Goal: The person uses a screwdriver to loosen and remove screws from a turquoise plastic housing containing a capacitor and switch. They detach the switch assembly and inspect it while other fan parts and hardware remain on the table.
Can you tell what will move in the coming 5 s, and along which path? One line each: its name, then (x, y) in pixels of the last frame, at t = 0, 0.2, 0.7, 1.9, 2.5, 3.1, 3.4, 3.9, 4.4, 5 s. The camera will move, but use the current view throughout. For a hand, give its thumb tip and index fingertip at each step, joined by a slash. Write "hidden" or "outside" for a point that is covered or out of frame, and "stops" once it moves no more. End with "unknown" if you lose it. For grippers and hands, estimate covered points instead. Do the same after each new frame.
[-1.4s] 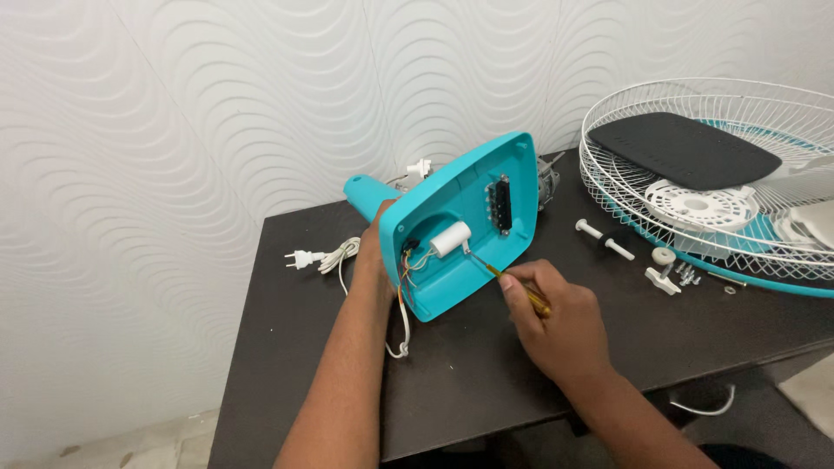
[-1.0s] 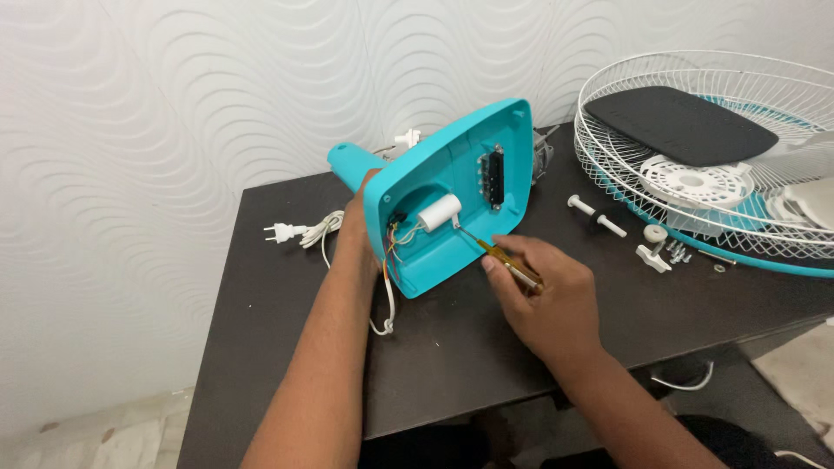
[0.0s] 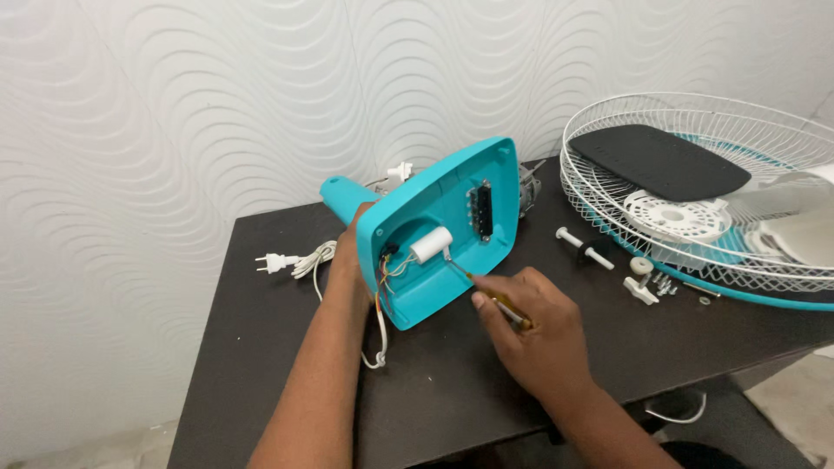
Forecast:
yellow-handled screwdriver: (490, 294) (493, 290) (489, 298) (486, 296) (492, 295) (484, 300) (469, 307) stops
right hand: (481, 298)/(480, 279) (488, 291)/(491, 282) (476, 298)/(476, 277) (477, 302)/(472, 285) (481, 302)/(476, 281) (464, 325)/(478, 276) (446, 323)/(474, 282) (483, 291)/(477, 285) (472, 261)/(465, 245) (458, 280)/(461, 265)

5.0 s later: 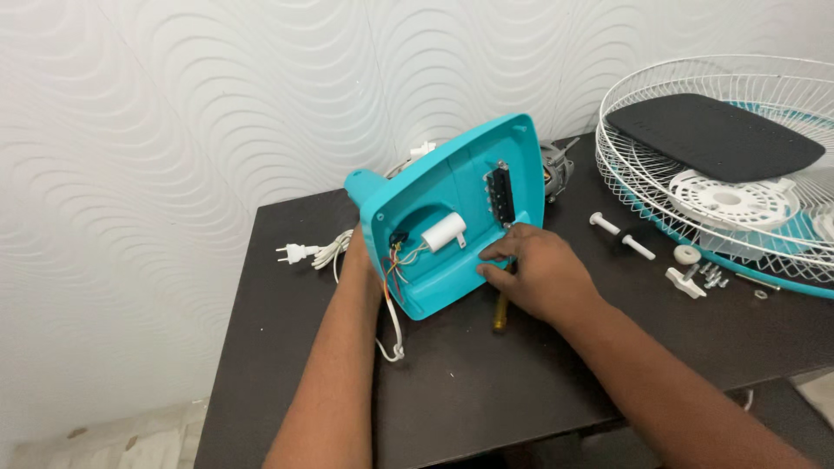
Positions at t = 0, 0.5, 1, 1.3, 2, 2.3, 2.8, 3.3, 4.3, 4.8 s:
right hand: (484, 272)/(487, 257) (479, 276)/(486, 272) (479, 266)/(488, 263) (486, 256)/(483, 245) (500, 247)/(498, 235) (561, 290)/(560, 275) (550, 303)/(549, 294) (573, 331)/(573, 321) (564, 297)/(569, 291) (568, 310)/(567, 297)

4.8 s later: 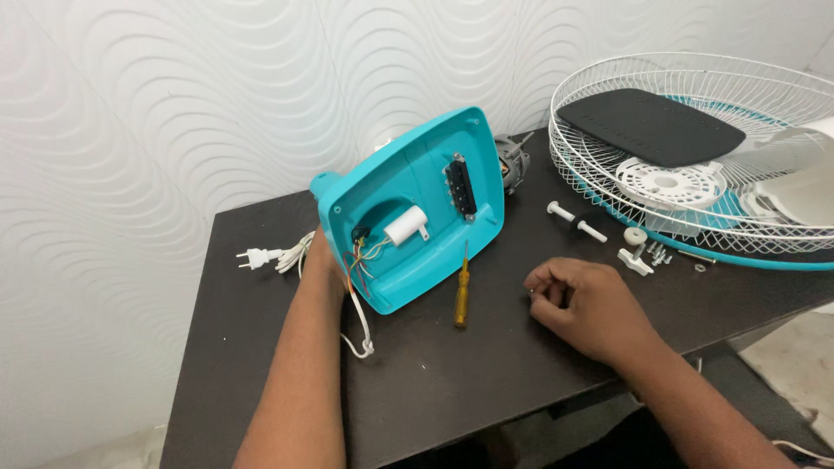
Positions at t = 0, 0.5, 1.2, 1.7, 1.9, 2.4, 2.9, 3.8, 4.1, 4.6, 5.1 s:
right hand: (533, 302)/(532, 289) (520, 309)/(522, 301) (524, 310)/(530, 305) (522, 327)/(523, 319) (517, 325)/(518, 316) (506, 323)/(515, 319) (507, 327)/(516, 328) (507, 327)/(516, 332) (507, 332)/(514, 336) (504, 337)/(512, 337) (521, 314)/(516, 304)

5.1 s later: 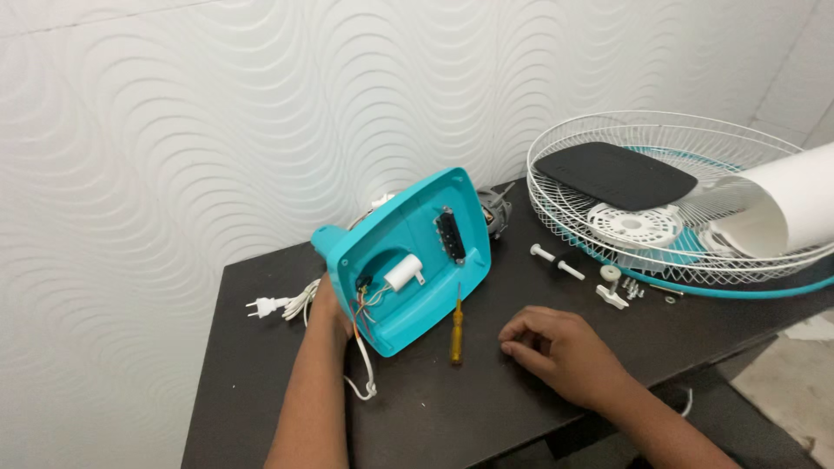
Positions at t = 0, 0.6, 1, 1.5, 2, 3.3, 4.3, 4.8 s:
turquoise plastic fan base housing: (409, 259) (408, 264) (410, 262) (403, 260) (399, 260) (395, 263) (403, 265) (401, 275)
yellow-handled screwdriver: (457, 324) (457, 324) (457, 324) (457, 324) (457, 324) (457, 324) (457, 324) (472, 228)
small metal screw: hidden hidden hidden (641, 320) (639, 327) (635, 299) hidden hidden
left hand: (352, 252)/(373, 256) (356, 254)/(373, 258) (355, 255)/(369, 260) (351, 255)/(367, 263) (352, 252)/(367, 262) (348, 253)/(363, 261) (344, 255)/(361, 263) (311, 269)/(336, 281)
right hand: (507, 348)/(502, 339) (527, 343)/(521, 327) (634, 332)/(638, 328) (646, 341)/(655, 320) (629, 380)/(631, 345) (638, 343)/(634, 313) (454, 375)/(446, 341) (486, 215)/(481, 217)

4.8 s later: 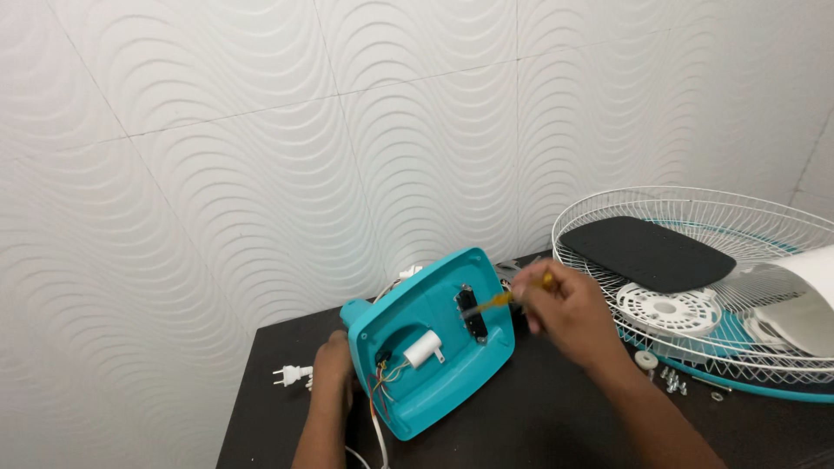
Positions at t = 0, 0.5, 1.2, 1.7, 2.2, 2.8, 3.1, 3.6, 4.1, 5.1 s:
turquoise plastic fan base housing: (431, 341) (439, 335) (447, 331) (446, 334) (443, 335) (444, 335) (445, 334) (444, 337) (441, 333) (441, 330)
left hand: (341, 332)/(366, 343) (321, 258)/(332, 282) (476, 260)/(457, 268) (447, 282)/(450, 271) (459, 282)/(452, 267) (455, 284)/(450, 269) (458, 283)/(451, 267) (460, 284)/(454, 268) (455, 284)/(453, 268) (447, 288)/(447, 277)
right hand: (519, 293)/(514, 293) (528, 268)/(535, 274) (525, 270)/(533, 274) (529, 271)/(538, 274) (519, 273)/(534, 273) (503, 280)/(513, 278) (505, 279)/(548, 252) (503, 287)/(532, 274) (499, 288)/(508, 284) (501, 288)/(503, 316)

